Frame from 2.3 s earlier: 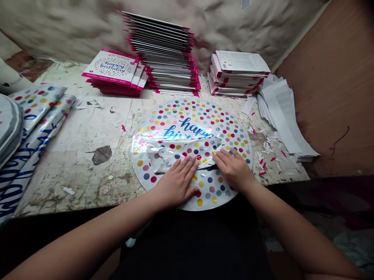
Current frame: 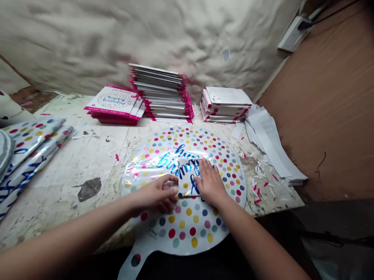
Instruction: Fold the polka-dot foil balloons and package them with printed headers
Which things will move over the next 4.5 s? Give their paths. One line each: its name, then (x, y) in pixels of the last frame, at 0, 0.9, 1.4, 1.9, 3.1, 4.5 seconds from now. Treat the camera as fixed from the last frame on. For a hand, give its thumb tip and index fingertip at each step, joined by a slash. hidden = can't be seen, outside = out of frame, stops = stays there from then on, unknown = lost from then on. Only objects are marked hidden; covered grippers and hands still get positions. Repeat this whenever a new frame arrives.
polka-dot foil birthday balloon: (192, 177) (173, 183) (208, 194) (234, 162) (227, 183) hidden
pink and white printed card sleeve: (229, 96) (227, 94) (201, 170) hidden (200, 200) (192, 181)
left hand: (181, 186)/(178, 184) (160, 179)/(158, 186) (191, 185)/(193, 178) unknown
right hand: (196, 176)/(200, 161) (217, 101)/(214, 98) (223, 190)/(212, 193) (240, 169)/(242, 168) (221, 174)/(224, 177) (209, 184)/(209, 166)

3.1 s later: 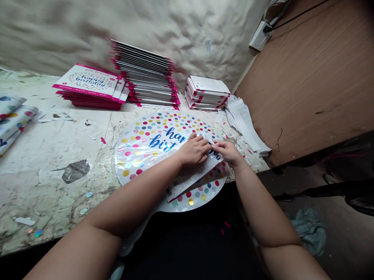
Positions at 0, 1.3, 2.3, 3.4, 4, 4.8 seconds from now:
pink and white printed card sleeve: (192, 173) (193, 135) (193, 170) (182, 149) (181, 145) (183, 143)
left hand: (206, 155)/(205, 152) (185, 144)/(179, 124) (177, 165)/(178, 178) (171, 183)/(179, 167) (179, 164)/(180, 163) (173, 159)/(172, 161)
right hand: (209, 147)/(211, 150) (203, 143)/(201, 131) (183, 158)/(180, 161) (184, 175)/(188, 153) (192, 165)/(188, 159) (191, 169)/(182, 163)

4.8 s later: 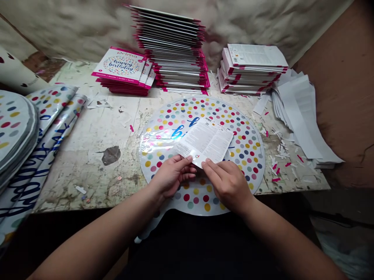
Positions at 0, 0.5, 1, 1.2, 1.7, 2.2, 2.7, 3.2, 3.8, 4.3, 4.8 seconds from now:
polka-dot foil birthday balloon: (202, 144) (202, 144) (202, 144) (202, 144) (202, 144) (207, 149) (203, 147) (203, 146) (202, 146) (202, 124) (202, 123)
pink and white printed card sleeve: (205, 142) (204, 140) (250, 134) (236, 119) (164, 2) (165, 10) stops
left hand: (193, 157)/(191, 160) (193, 157)/(194, 165) (212, 143)/(234, 119) (197, 120)/(205, 114) (164, 11)/(174, 7) (208, 221)/(206, 211) (195, 190)/(188, 191) (150, 184)/(166, 170) (151, 175)/(170, 164) (156, 126)/(152, 133) (186, 160)/(183, 142)
right hand: (212, 175)/(202, 165) (204, 157)/(203, 163) (248, 147)/(241, 135) (254, 118)/(250, 104) (244, 137)/(239, 131) (241, 198)/(226, 187) (236, 201)/(224, 186) (213, 173)/(209, 175) (260, 168)/(253, 153) (254, 129)/(255, 135) (251, 125)/(254, 130)

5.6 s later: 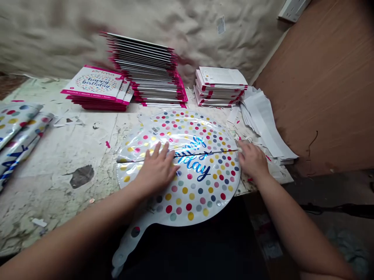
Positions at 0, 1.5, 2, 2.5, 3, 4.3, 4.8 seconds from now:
polka-dot foil birthday balloon: (180, 140) (155, 136) (155, 135) (158, 120) (175, 162) (184, 172) (180, 166)
left hand: (179, 167)/(175, 152) (128, 148)/(124, 156) (123, 167)/(128, 165) (147, 180)/(145, 158) (117, 146)/(122, 147) (191, 162)/(197, 149) (204, 167)/(211, 156)
right hand: (241, 152)/(240, 142) (158, 166)/(157, 150) (158, 166)/(156, 150) (177, 128)/(173, 128) (203, 173)/(192, 169) (211, 175)/(201, 173) (215, 181)/(207, 182)

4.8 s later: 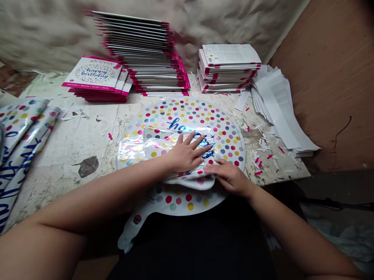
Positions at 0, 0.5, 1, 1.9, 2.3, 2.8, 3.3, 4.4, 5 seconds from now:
polka-dot foil birthday balloon: (180, 158) (177, 151) (172, 153) (190, 172) (190, 152) (186, 148) (185, 148) (200, 194) (247, 140)
pink and white printed card sleeve: (231, 54) (231, 54) (231, 54) (231, 54) (231, 54) (231, 54) (231, 54) (198, 145) (201, 150)
left hand: (205, 159)/(213, 147) (137, 140)/(143, 129) (182, 185)/(183, 160) (176, 179)/(193, 169) (171, 165)/(173, 169) (178, 160)/(182, 150) (165, 145)/(167, 138) (174, 186)/(179, 192) (222, 150)/(224, 149)
right hand: (215, 174)/(207, 175) (210, 143)/(214, 152) (194, 152)/(195, 137) (208, 173)/(199, 158) (201, 162)/(202, 166) (196, 143)/(199, 151) (181, 154)/(188, 133) (191, 170)/(188, 171) (252, 145)/(253, 145)

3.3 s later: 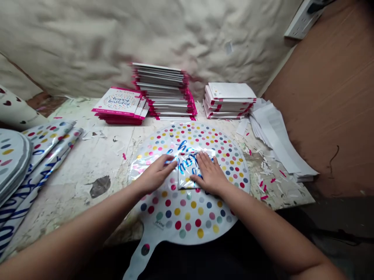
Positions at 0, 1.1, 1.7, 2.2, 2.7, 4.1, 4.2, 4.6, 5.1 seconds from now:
polka-dot foil birthday balloon: (196, 170) (218, 216) (251, 163) (239, 168) (230, 164) (214, 135) (217, 134) (209, 135) (202, 140)
pink and white printed card sleeve: (231, 90) (209, 168) (209, 172) (188, 175) (187, 181) (201, 154) (203, 154) (200, 152) (203, 147)
left hand: (181, 167)/(179, 159) (195, 207)/(197, 214) (230, 172)/(231, 171) (211, 196)/(212, 171) (210, 176)/(210, 174) (193, 158)/(180, 126) (194, 159)/(181, 126) (188, 119)/(178, 105) (194, 150)/(186, 121)
right hand: (191, 175)/(197, 155) (205, 192)/(199, 193) (257, 168)/(258, 169) (244, 174)/(245, 176) (235, 170)/(238, 171) (228, 153)/(231, 153) (227, 152)/(229, 150) (219, 154)/(216, 148) (215, 149)/(220, 133)

